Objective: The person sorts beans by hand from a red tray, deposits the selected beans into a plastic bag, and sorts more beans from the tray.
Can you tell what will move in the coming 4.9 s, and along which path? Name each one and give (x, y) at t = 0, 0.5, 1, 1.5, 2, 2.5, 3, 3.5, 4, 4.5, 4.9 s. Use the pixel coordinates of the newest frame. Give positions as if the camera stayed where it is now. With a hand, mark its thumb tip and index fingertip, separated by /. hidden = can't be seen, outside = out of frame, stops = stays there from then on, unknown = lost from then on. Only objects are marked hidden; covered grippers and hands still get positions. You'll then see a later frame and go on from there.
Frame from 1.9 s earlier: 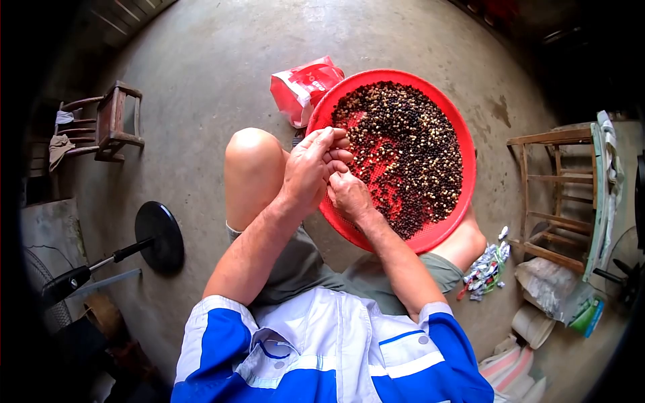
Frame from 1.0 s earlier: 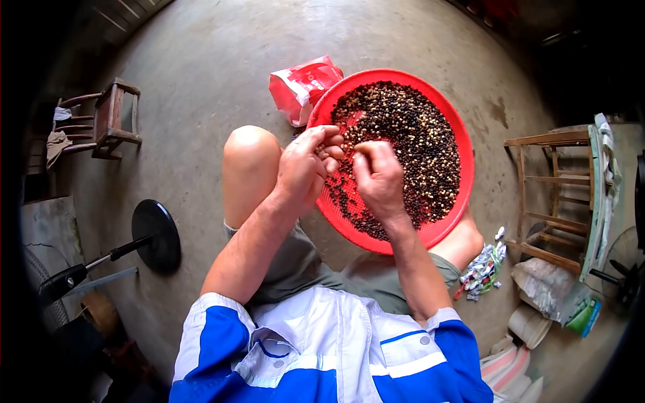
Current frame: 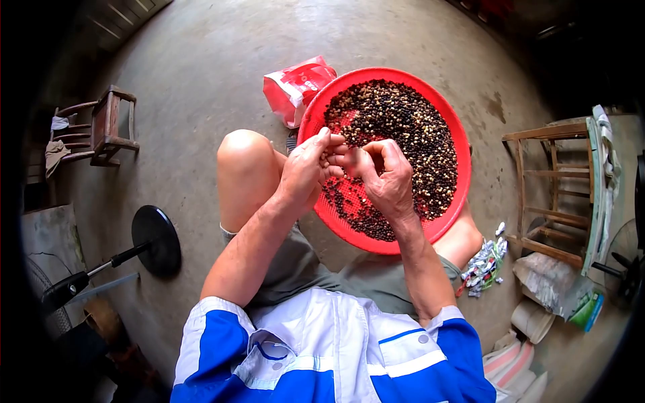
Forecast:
left hand: (323, 131)/(343, 138) (319, 133)/(340, 138) (322, 131)/(341, 138) (321, 131)/(341, 137) (320, 131)/(339, 137) (327, 133)/(346, 143) (316, 129)/(340, 138) (316, 127)/(339, 136) (318, 129)/(341, 138) (320, 129)/(341, 138) (331, 134)/(356, 149)
right hand: (361, 154)/(365, 152) (355, 177)/(357, 170) (356, 176)/(357, 171) (370, 180)/(372, 178) (359, 177)/(364, 174) (370, 158)/(367, 152) (357, 169)/(359, 166) (345, 182)/(351, 178) (368, 161)/(370, 157) (366, 161)/(370, 159) (361, 158)/(363, 152)

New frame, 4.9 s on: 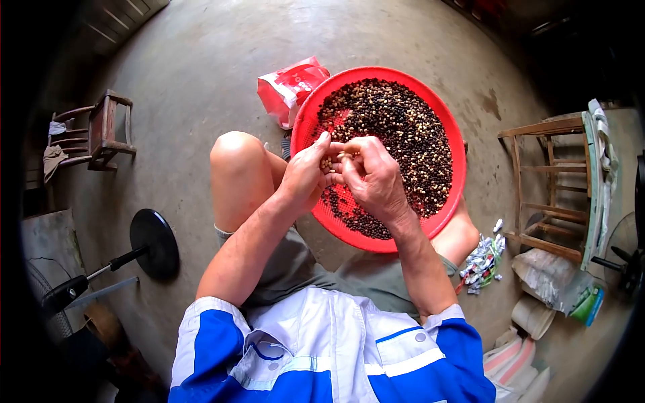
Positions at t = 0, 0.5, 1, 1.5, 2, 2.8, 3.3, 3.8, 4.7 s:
handful of pale beans: (326, 164) (323, 162) (324, 161) (326, 166) (353, 195) (336, 191) (339, 195) (340, 196) (346, 197)
left hand: (323, 133)/(348, 147) (319, 133)/(339, 144) (321, 134)/(339, 144) (325, 141)/(342, 151) (351, 173)/(365, 184) (333, 169)/(347, 176) (340, 176)/(350, 182) (342, 176)/(351, 183) (343, 172)/(359, 183)
right hand: (353, 155)/(354, 149) (392, 187)/(393, 185) (374, 172)/(376, 170) (376, 175)/(380, 173) (386, 192)/(388, 186) (379, 211)/(378, 204) (387, 182)/(391, 183) (396, 192)/(398, 191) (376, 193)/(377, 186)

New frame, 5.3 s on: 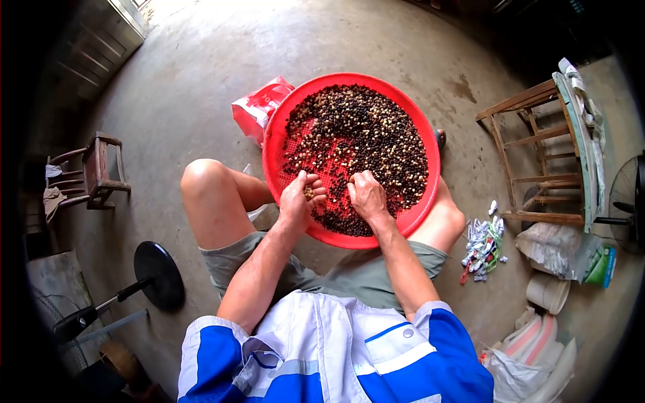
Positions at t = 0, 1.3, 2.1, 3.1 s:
right hand: (351, 182)/(354, 182) (353, 214)/(342, 205) (343, 200)/(347, 199) (353, 199)/(356, 198)

